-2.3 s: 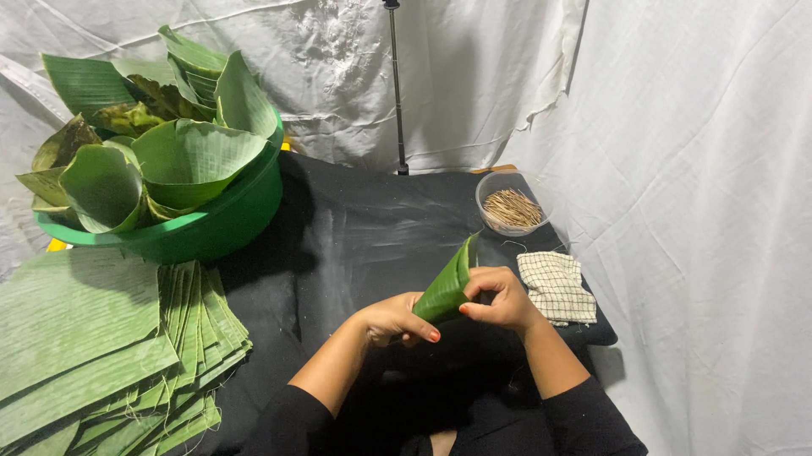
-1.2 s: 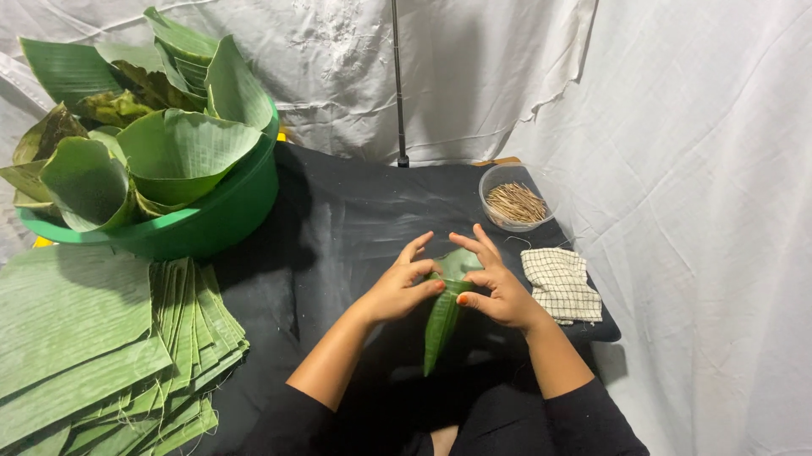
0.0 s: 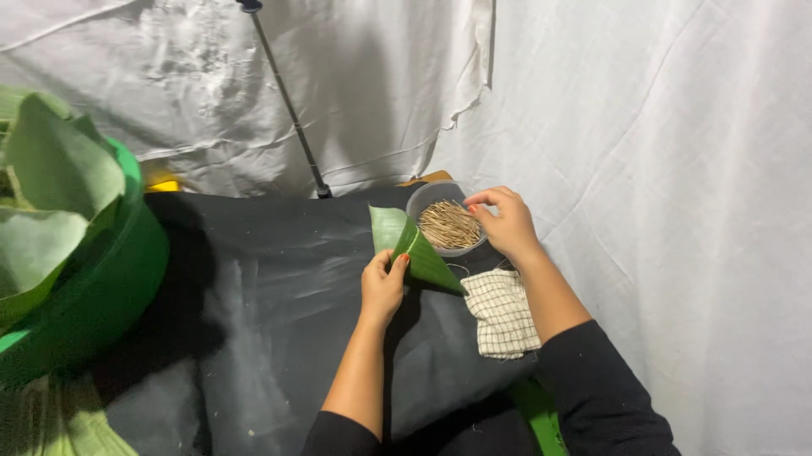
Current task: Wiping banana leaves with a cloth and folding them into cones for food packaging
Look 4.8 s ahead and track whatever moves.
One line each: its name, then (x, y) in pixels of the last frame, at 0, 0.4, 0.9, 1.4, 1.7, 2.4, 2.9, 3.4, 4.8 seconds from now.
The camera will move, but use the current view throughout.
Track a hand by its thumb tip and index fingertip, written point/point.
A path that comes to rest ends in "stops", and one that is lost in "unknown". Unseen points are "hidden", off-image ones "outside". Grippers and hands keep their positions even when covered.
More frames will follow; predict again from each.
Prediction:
rolled banana leaf cone: (411, 248) (415, 242) (396, 240) (401, 241) (403, 242) (407, 244) (409, 243) (409, 243) (396, 236)
right hand: (470, 211)/(467, 205) (440, 219)/(434, 221) (456, 222)/(456, 223) (470, 224)/(461, 227) (469, 223)/(465, 228) (464, 218)/(468, 224) (469, 214)/(468, 214) (449, 214)/(448, 216) (425, 239)/(426, 242)

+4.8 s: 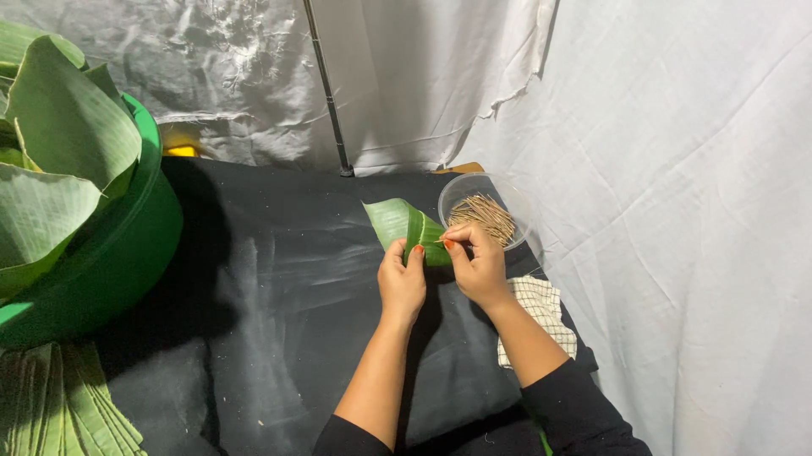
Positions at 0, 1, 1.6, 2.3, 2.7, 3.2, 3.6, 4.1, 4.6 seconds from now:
rolled banana leaf cone: (412, 232) (404, 233) (386, 239) (379, 234) (379, 235) (380, 237) (374, 240) (385, 244) (384, 243)
wooden toothpick: (438, 241) (433, 243) (422, 265) (408, 255) (409, 253) (407, 255) stops
left hand: (420, 249)/(425, 247) (416, 253)/(424, 248) (398, 252)/(404, 250) (394, 248)/(400, 248) (394, 249)/(398, 249) (398, 251)/(401, 252) (390, 245)/(389, 245) (388, 257)/(387, 255) (396, 252)/(391, 258)
right hand: (444, 238)/(445, 240) (441, 239)/(440, 243) (426, 267)/(427, 247) (416, 259)/(413, 259) (416, 257)/(413, 257) (414, 257)/(410, 255) (405, 266)/(404, 260) (410, 261)/(409, 260) (406, 259)/(409, 260)

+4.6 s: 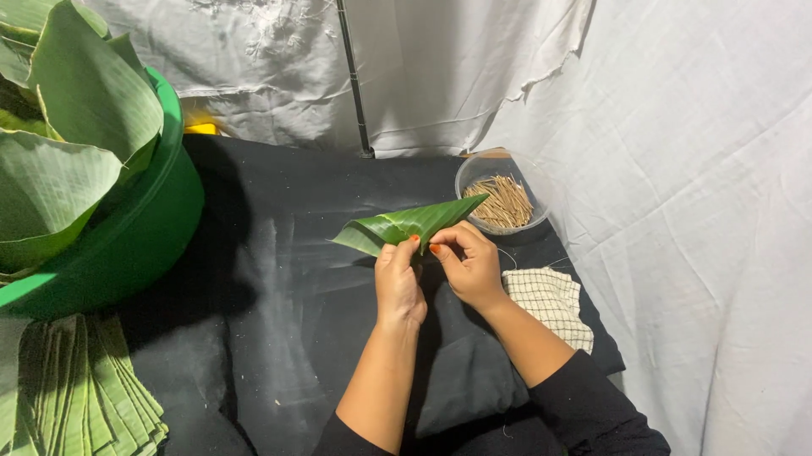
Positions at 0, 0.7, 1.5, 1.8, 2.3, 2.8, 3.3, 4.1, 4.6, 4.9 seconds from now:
rolled banana leaf cone: (406, 227) (409, 224) (398, 200) (385, 208) (479, 229) (483, 230) (396, 204) outside outside outside
left hand: (419, 237)/(413, 243) (428, 240)/(420, 238) (445, 236)/(352, 216) (447, 244)/(423, 230) (492, 295)/(481, 269) (439, 252)/(443, 257) (345, 233)/(357, 244) outside outside outside
right hand: (429, 244)/(432, 245) (440, 245)/(455, 243) (474, 224)/(467, 217) (435, 261)/(442, 262) (534, 222)/(464, 203) (539, 205)/(488, 185) (453, 171)/(411, 154) outside outside outside

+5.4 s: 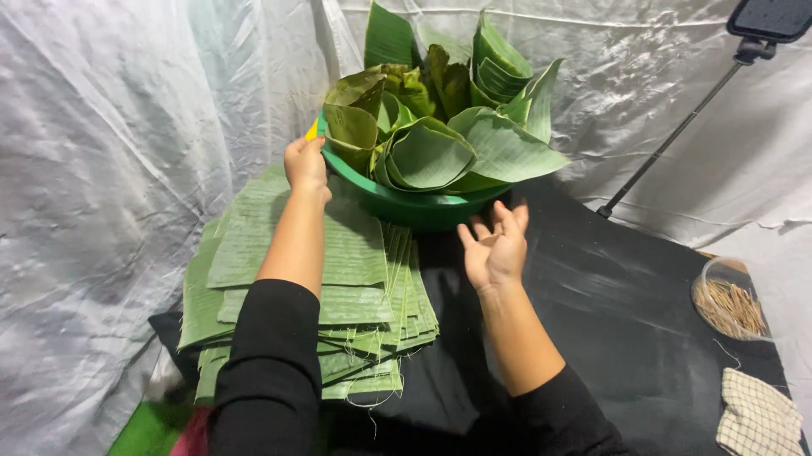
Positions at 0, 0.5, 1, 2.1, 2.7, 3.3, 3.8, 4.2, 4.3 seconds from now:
flat banana leaf sheet: (324, 241) (324, 241) (324, 241) (324, 241) (305, 231) (324, 273) (438, 308) (548, 327) (572, 338)
left hand: (321, 140)/(312, 137) (337, 167)/(326, 170) (404, 191)/(403, 209) (246, 231)/(232, 222) (234, 242)/(220, 255) (245, 316)/(235, 299) (359, 338)/(352, 297) (468, 349)/(462, 304) (495, 350)/(487, 307)
right hand: (499, 203)/(527, 195) (498, 198)/(499, 184) (531, 165)/(526, 149) (419, 224)/(418, 211) (374, 270)/(371, 256) (420, 345)/(408, 312) (535, 383)/(522, 342) (642, 420)/(635, 377) (670, 435)/(663, 391)

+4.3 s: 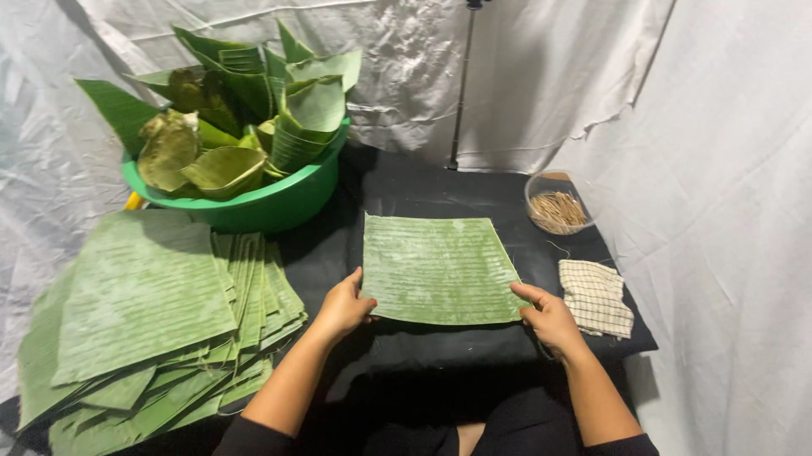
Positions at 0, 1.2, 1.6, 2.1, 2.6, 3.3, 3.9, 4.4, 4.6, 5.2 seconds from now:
flat banana leaf sheet: (438, 271) (461, 265) (464, 259) (461, 260) (467, 258) (456, 253) (455, 248) (464, 249) (461, 249) (464, 257)
white checkered cloth: (595, 298) (592, 256) (450, 288) (539, 283) (460, 268) (533, 254) (512, 240) (447, 236) (483, 225) (455, 276)
left hand: (375, 305)/(363, 270) (400, 296)/(390, 264) (401, 295)/(391, 261) (403, 290)/(396, 260) (400, 292)/(390, 251) (403, 286)/(404, 263) (401, 283)/(404, 266) (400, 286)/(406, 274) stops
right hand: (525, 319)/(513, 288) (588, 256)/(584, 236) (432, 298)/(420, 274) (521, 285)/(514, 266) (439, 279)/(429, 258) (513, 256)/(504, 240) (492, 242)/(487, 225) (430, 237)/(421, 222) (468, 223)/(459, 210) (440, 276)/(429, 262)

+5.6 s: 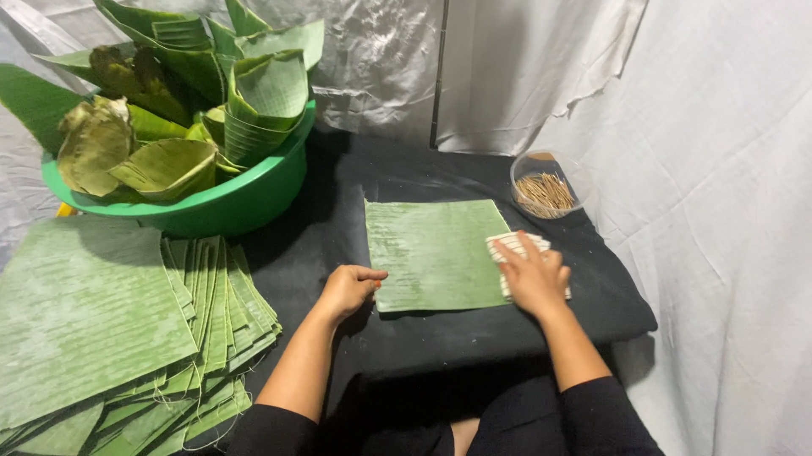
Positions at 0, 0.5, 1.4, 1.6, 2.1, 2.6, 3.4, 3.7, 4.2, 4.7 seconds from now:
white checkered cloth: (525, 263) (438, 277) (455, 271) (504, 269) (480, 260) (460, 280) (445, 272) (396, 274) (457, 272) (391, 263)
left hand: (378, 285)/(385, 275) (378, 284)/(383, 272) (376, 285)/(382, 273) (377, 284)/(383, 273) (380, 286)/(384, 274) (376, 287)/(382, 276) (487, 288)/(477, 264) (434, 282)/(425, 261) (494, 287)/(483, 260) (423, 262)/(410, 245)
right hand: (505, 263)/(497, 246) (417, 285)/(406, 261) (431, 279)/(426, 253) (482, 272)/(477, 251) (469, 259)/(463, 242) (536, 271)/(537, 260) (529, 275)/(536, 278) stops

